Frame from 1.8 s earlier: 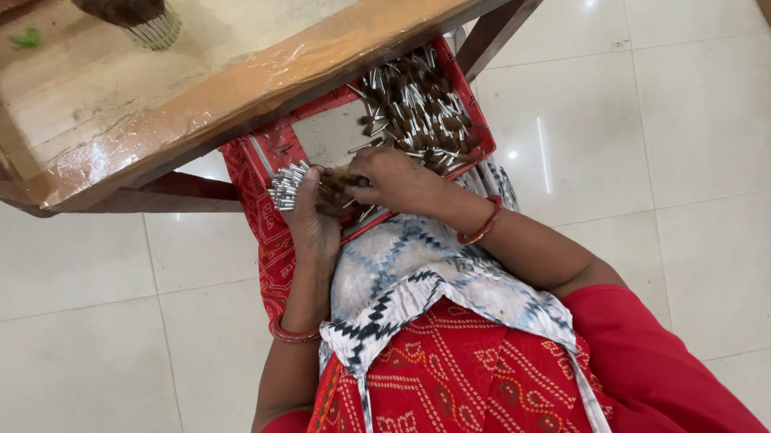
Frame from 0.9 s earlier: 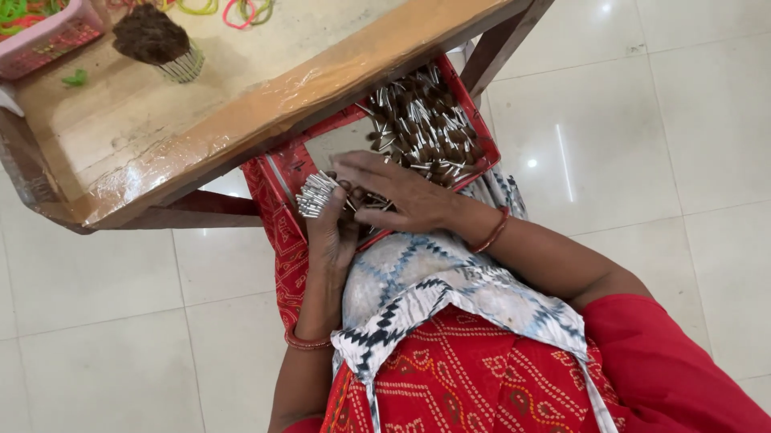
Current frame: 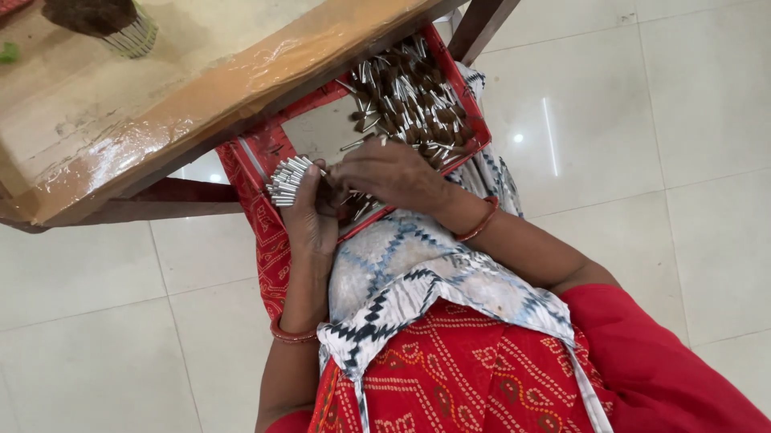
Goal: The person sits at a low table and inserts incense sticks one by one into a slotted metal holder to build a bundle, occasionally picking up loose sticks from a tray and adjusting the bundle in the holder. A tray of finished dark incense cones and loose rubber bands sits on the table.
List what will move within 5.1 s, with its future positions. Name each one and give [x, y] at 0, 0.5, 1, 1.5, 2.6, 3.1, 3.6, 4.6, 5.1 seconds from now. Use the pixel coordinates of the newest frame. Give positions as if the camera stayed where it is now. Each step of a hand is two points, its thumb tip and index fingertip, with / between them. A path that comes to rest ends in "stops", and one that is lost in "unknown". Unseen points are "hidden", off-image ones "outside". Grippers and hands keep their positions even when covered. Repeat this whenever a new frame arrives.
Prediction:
bundle of brown brush heads with silver ferrules: [295, 183] [310, 199] [282, 194] [288, 191] [282, 196] [294, 186] [280, 195] [287, 188] [299, 204]
left hand: [313, 171]/[316, 165] [343, 189]/[327, 161] [300, 181]/[289, 166] [306, 178]/[301, 168] [301, 185]/[286, 170] [308, 179]/[308, 170] [293, 183]/[285, 168] [311, 176]/[306, 167] [336, 199]/[321, 168]
right hand: [347, 190]/[335, 177] [338, 225]/[291, 177] [360, 175]/[359, 165] [356, 165]/[355, 154] [362, 135]/[359, 133] [335, 175]/[323, 165] [352, 171]/[345, 163] [332, 174]/[336, 161] [335, 238]/[274, 198]

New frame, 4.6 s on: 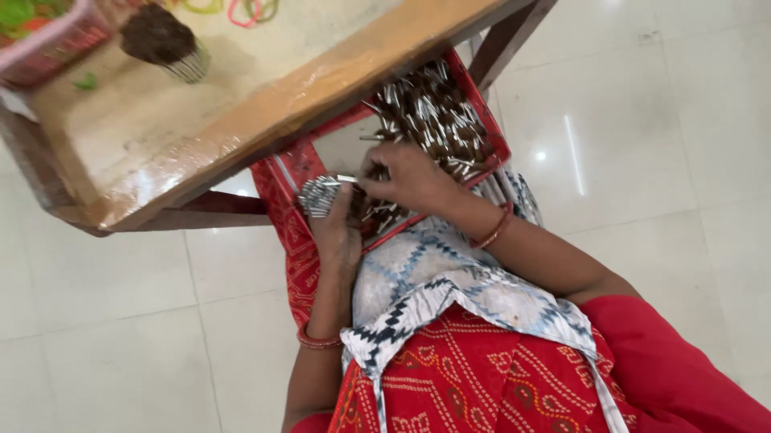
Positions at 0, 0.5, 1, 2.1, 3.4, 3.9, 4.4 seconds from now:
bundle of brown brush heads with silver ferrules: [323, 197] [334, 211] [339, 206] [332, 197] [332, 200] [338, 206] [341, 197]
left hand: [345, 186]/[341, 178] [368, 209]/[354, 180] [374, 211]/[363, 178] [359, 195]/[344, 171] [352, 194]/[341, 183] [349, 201]/[358, 191] [361, 193]/[355, 184]
right hand: [365, 184]/[369, 172] [366, 244]/[315, 204] [371, 240]/[326, 199] [383, 158]/[373, 132] [369, 183]/[366, 174] [362, 233]/[334, 186] [393, 157]/[392, 149]

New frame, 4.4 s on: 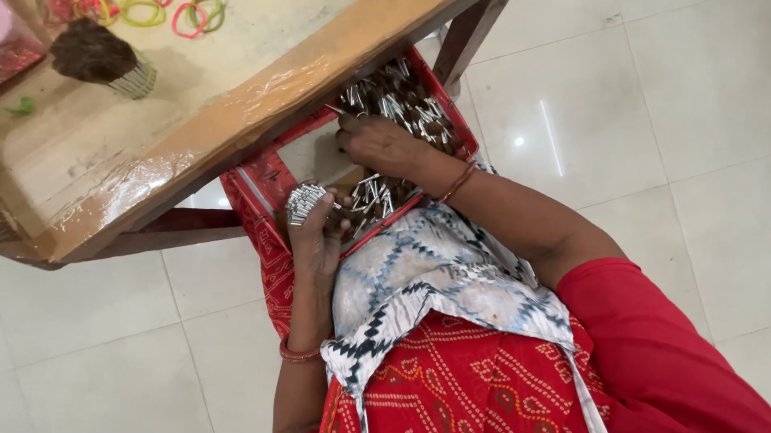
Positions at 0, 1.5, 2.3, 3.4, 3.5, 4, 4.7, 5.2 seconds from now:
bundle of brown brush heads with silver ferrules: [307, 204] [291, 210] [282, 214] [274, 222] [274, 222] [284, 207] [290, 201] [288, 207]
left hand: [327, 199]/[320, 189] [311, 201]/[299, 186] [300, 205]/[282, 190] [281, 217]/[266, 196] [282, 218]/[267, 196] [306, 199]/[296, 188] [311, 194]/[300, 182] [308, 195]/[305, 188]
right hand: [358, 157]/[356, 149] [346, 169]/[330, 139] [336, 158]/[335, 150] [311, 171]/[303, 143] [324, 177]/[328, 149] [327, 175]/[333, 166] [337, 204]/[327, 193] [337, 176]/[328, 164]

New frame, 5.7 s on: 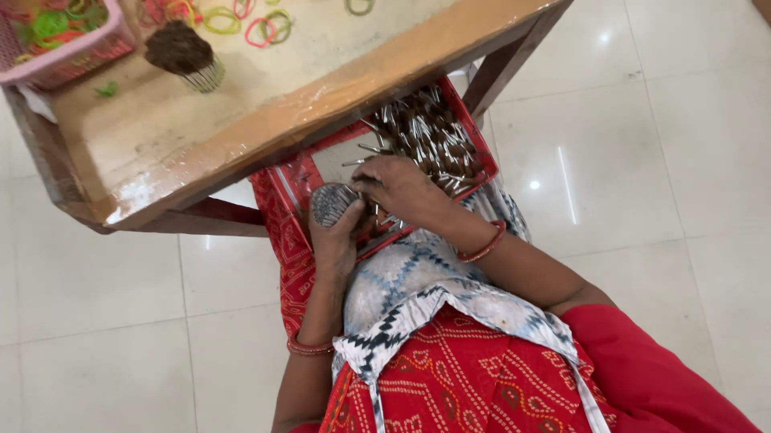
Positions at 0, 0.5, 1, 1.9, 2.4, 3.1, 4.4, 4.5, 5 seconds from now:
bundle of brown brush heads with silver ferrules: [334, 204] [316, 203] [328, 222] [305, 212] [303, 214] [311, 209] [325, 227] [326, 229] [299, 216]
left hand: [358, 201]/[341, 189] [333, 200]/[332, 184] [372, 218]/[363, 194] [329, 205]/[326, 193] [314, 211]/[307, 197] [337, 199]/[325, 191] [359, 217]/[351, 199] [359, 219]/[349, 198] [313, 213]/[318, 209]
right hand: [360, 187]/[358, 180] [350, 227]/[323, 189] [367, 242]/[317, 210] [369, 162]/[367, 138] [364, 171]/[364, 166] [359, 199]/[358, 187] [351, 249]/[309, 212] [355, 247]/[310, 208] [378, 186]/[378, 180]

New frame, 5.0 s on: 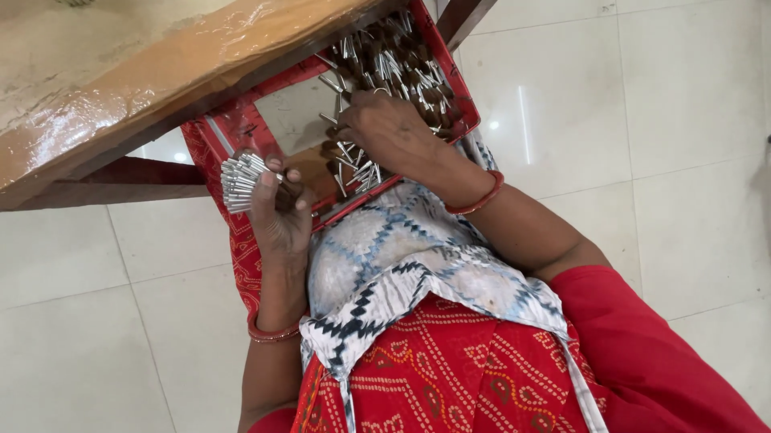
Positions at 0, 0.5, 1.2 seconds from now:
bundle of brown brush heads with silver ferrules: [247, 182] [251, 180] [262, 175]
left hand: [264, 177]/[270, 171] [275, 174]/[274, 168] [281, 165]/[285, 158]
right hand: [343, 141]/[343, 133] [332, 142]/[327, 132] [312, 206]/[301, 162]

